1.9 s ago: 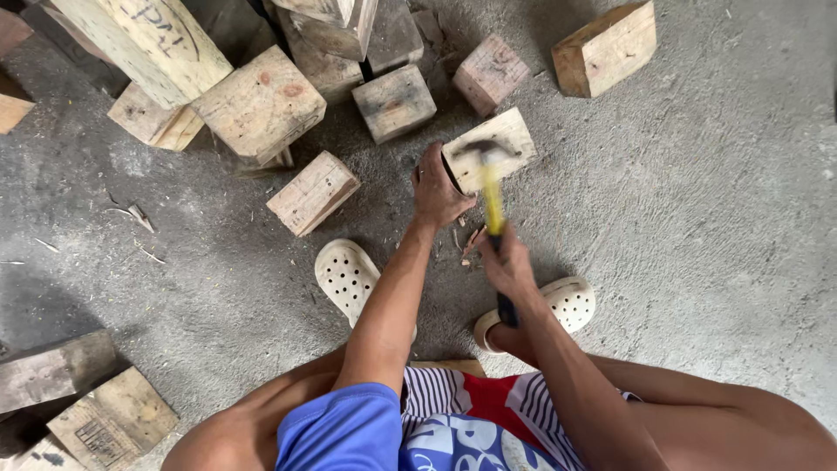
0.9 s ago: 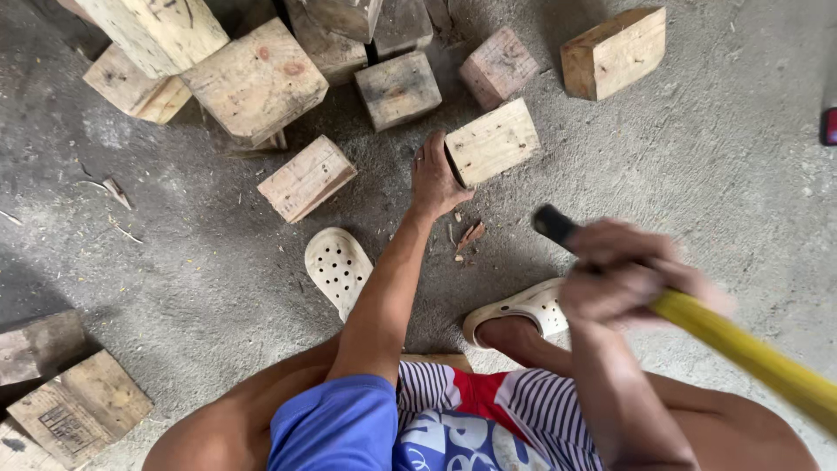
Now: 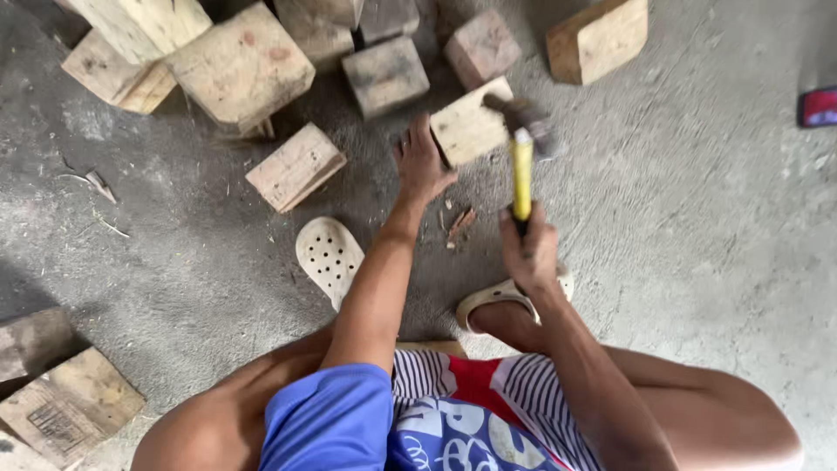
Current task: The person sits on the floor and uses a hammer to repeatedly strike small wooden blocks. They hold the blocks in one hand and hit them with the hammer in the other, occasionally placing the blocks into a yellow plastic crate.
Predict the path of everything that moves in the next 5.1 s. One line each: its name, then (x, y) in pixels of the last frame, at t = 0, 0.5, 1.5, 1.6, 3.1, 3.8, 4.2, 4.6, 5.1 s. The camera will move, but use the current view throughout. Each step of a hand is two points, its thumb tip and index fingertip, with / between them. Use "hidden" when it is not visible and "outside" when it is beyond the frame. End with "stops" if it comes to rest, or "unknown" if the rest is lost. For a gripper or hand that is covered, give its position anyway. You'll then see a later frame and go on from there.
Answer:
claw hammer with yellow and black handle: (522, 190) (506, 203) (504, 180) (509, 186) (502, 195) (501, 216) (760, 280) (505, 212) (540, 249)
pale wooden block with black stamp: (472, 123) (468, 135) (452, 144) stops
left hand: (457, 184)/(421, 123) (451, 187)/(417, 127) (444, 192)/(400, 133) (442, 194)/(400, 133) (440, 192)/(403, 129) (445, 199)/(407, 136) (447, 197)/(408, 134) (441, 192)/(405, 132) (451, 195)/(412, 126)
right hand: (509, 226)/(512, 225) (504, 232)/(504, 231) (495, 195)/(498, 203) (495, 201)/(500, 207) (505, 212)/(506, 214) (495, 221)/(494, 229) (720, 268)/(706, 234) (490, 228)/(493, 235) (515, 260)/(527, 266)

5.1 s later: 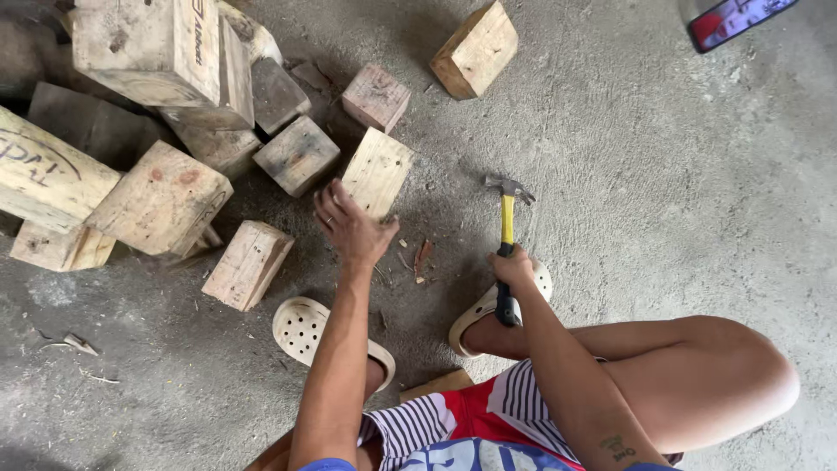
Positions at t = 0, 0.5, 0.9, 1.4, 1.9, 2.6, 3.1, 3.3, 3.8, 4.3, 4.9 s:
claw hammer with yellow and black handle: (507, 235) (503, 241) (497, 242) (498, 244) (498, 246) (498, 250) (497, 249) (495, 246) (491, 242) (516, 200) (487, 209)
pale wooden block with black stamp: (375, 174) (399, 177) (402, 170) (431, 162) (398, 194) (410, 193) (376, 214) (374, 203) (387, 201) (396, 202) (399, 201)
left hand: (398, 224)/(333, 180) (384, 201)/(370, 183) (374, 202)/(390, 195) (383, 181)/(444, 175) (362, 213)/(426, 216) (444, 212)/(360, 205) (382, 199)/(349, 184) (405, 224)/(341, 195) (393, 248)/(357, 181) (397, 248)/(368, 179) (400, 245)/(369, 178)
right hand: (488, 255)/(503, 256) (485, 255)/(496, 260) (480, 258)/(490, 261) (482, 259)/(491, 264) (483, 261)/(492, 266) (481, 264)/(491, 268) (478, 260)/(490, 264) (474, 257)/(486, 262) (487, 244)/(478, 256) (492, 230)/(497, 219) (471, 234)/(465, 234)

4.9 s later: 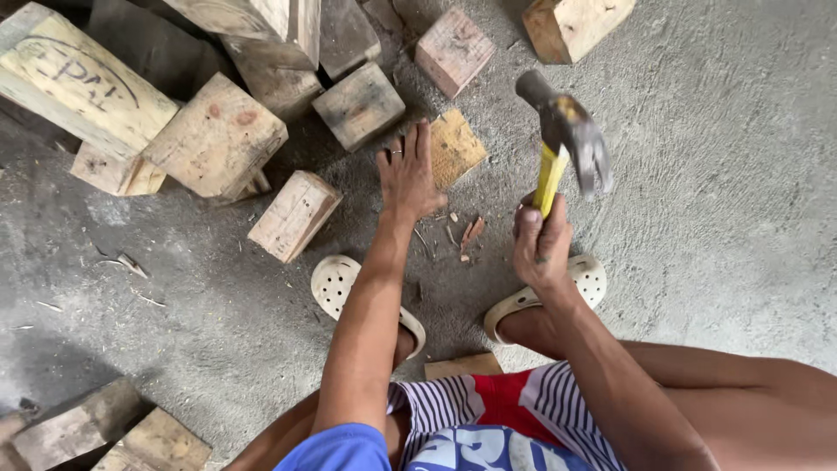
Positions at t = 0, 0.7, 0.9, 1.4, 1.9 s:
claw hammer with yellow and black handle: (549, 177) (522, 174) (580, 159) (567, 174) (552, 187)
right hand: (524, 203)/(517, 201) (514, 185)/(508, 193) (546, 191)/(534, 192) (527, 199)/(523, 201) (519, 194)/(514, 201)

